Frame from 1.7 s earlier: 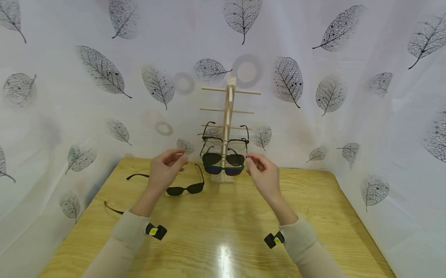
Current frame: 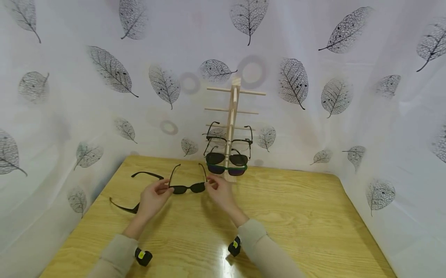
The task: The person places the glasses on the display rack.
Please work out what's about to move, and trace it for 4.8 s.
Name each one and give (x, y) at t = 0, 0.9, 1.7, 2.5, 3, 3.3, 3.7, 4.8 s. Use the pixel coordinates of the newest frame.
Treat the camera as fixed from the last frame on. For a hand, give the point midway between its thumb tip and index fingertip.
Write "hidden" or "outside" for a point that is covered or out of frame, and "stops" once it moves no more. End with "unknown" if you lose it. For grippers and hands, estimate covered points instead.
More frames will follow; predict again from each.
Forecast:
black rounded sunglasses: (189, 188) (188, 188) (189, 189) (181, 191) (173, 188) (171, 179) (175, 169) (198, 149)
left hand: (170, 184) (172, 185) (173, 185) (163, 188) (151, 184) (149, 175) (149, 165) (172, 140)
right hand: (205, 180) (203, 182) (202, 182) (196, 183) (189, 179) (190, 170) (194, 160) (223, 141)

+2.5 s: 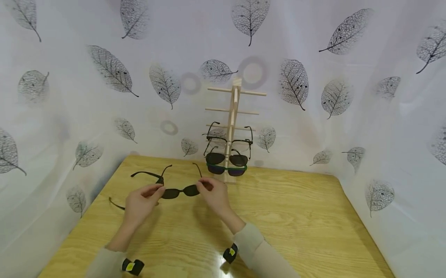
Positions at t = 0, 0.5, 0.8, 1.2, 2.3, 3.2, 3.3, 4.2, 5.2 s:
black rounded sunglasses: (181, 192) (173, 188) (171, 179) (175, 169) (199, 149) (222, 140) (224, 139) (229, 127) (232, 122)
left hand: (163, 188) (151, 184) (149, 175) (149, 164) (172, 140) (199, 128) (202, 127) (207, 115) (213, 108)
right hand: (196, 183) (189, 179) (190, 171) (195, 160) (224, 142) (247, 135) (249, 133) (251, 119) (255, 115)

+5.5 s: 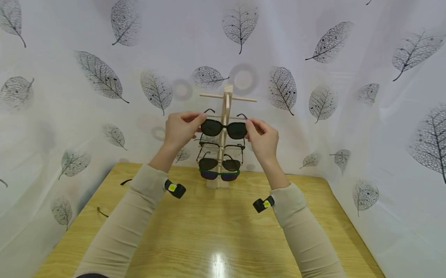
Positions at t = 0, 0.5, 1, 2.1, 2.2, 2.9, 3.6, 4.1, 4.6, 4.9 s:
left hand: (206, 114) (205, 115) (205, 116) (203, 116) (202, 117) (182, 137) (154, 165) (137, 184) (130, 197) (125, 207)
right hand: (246, 121) (246, 120) (247, 120) (248, 122) (249, 122) (237, 145) (191, 165) (172, 173) (160, 178) (157, 180)

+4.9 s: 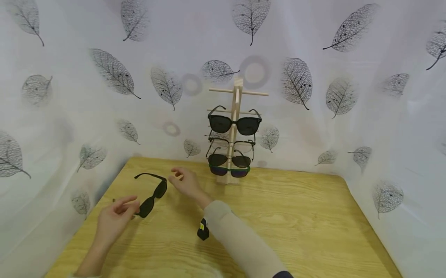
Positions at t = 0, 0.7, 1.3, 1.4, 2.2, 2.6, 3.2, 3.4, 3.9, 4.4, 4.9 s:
black thick-framed sunglasses: (154, 197) (153, 197) (152, 197) (152, 197) (153, 202) (154, 204) (150, 189) (148, 182) (147, 169) (150, 159) (154, 145)
left hand: (137, 200) (133, 211) (133, 209) (133, 210) (131, 211) (132, 211) (126, 192) (122, 182) (121, 167) (122, 155) (124, 138)
right hand: (168, 175) (163, 178) (162, 179) (162, 180) (164, 183) (165, 185) (164, 170) (163, 164) (167, 153) (171, 143) (176, 128)

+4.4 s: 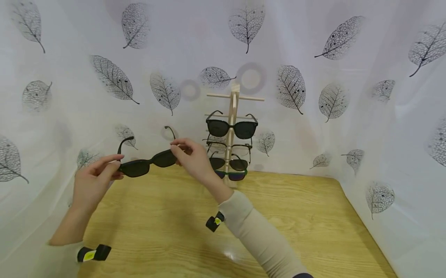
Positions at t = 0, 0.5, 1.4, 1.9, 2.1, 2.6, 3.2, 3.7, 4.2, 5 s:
black thick-framed sunglasses: (151, 162) (155, 147) (175, 116) (200, 102) (210, 99) (230, 97) (234, 99) (234, 101) (235, 103) (234, 105)
left hand: (122, 159) (124, 142) (143, 106) (170, 89) (180, 85) (201, 82) (208, 83) (208, 85) (209, 87) (209, 90)
right hand: (170, 147) (176, 132) (201, 101) (228, 88) (238, 86) (258, 86) unknown

